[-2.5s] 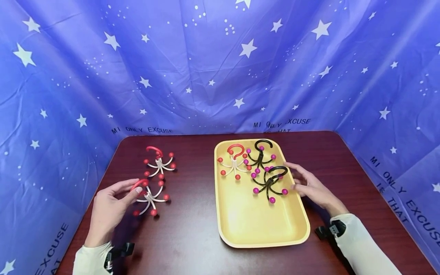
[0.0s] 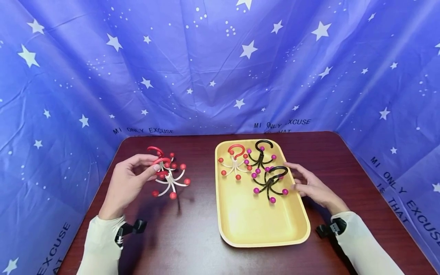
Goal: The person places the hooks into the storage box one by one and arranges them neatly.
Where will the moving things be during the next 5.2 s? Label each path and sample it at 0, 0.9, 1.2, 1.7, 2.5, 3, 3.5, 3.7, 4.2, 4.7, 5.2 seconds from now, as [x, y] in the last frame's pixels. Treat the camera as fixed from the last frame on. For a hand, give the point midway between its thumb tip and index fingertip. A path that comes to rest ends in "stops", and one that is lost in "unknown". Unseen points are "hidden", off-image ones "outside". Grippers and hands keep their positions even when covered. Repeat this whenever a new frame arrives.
red and white multi-prong hook: [170, 179] [195, 172] [209, 172] [231, 177] [237, 182] [238, 187] stops
left hand: [160, 164] [190, 155] [207, 155] [233, 159] [242, 168] [244, 173] [243, 175] [242, 175] [239, 170] [225, 162] [206, 154]

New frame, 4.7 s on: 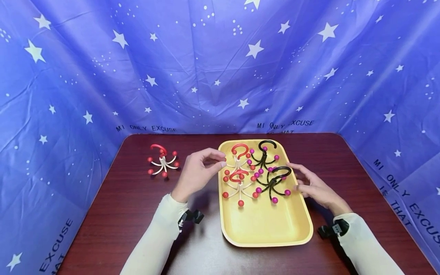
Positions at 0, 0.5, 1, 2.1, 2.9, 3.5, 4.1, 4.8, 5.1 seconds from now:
red and white multi-prong hook: [163, 161] [163, 161] [163, 161] [163, 161] [163, 161] [164, 162] [167, 163] [177, 166] [183, 172]
left hand: [229, 161] [211, 154] [186, 146] [160, 142] [161, 148] [163, 146] [165, 145] [175, 147] [183, 152]

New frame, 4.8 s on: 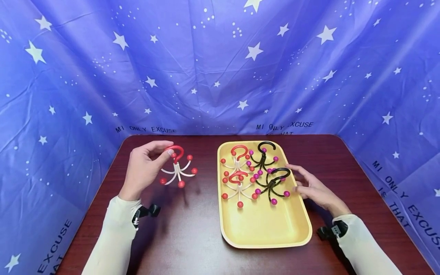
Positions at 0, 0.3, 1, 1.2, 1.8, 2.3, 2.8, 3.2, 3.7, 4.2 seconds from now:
red and white multi-prong hook: [177, 167] [182, 172] [203, 185] [208, 189] [224, 200] [236, 208] [256, 214] [269, 218] [273, 217] [276, 220]
left hand: [175, 148] [182, 153] [206, 166] [213, 170] [231, 181] [248, 189] [271, 197] [284, 202] [290, 201] [294, 207]

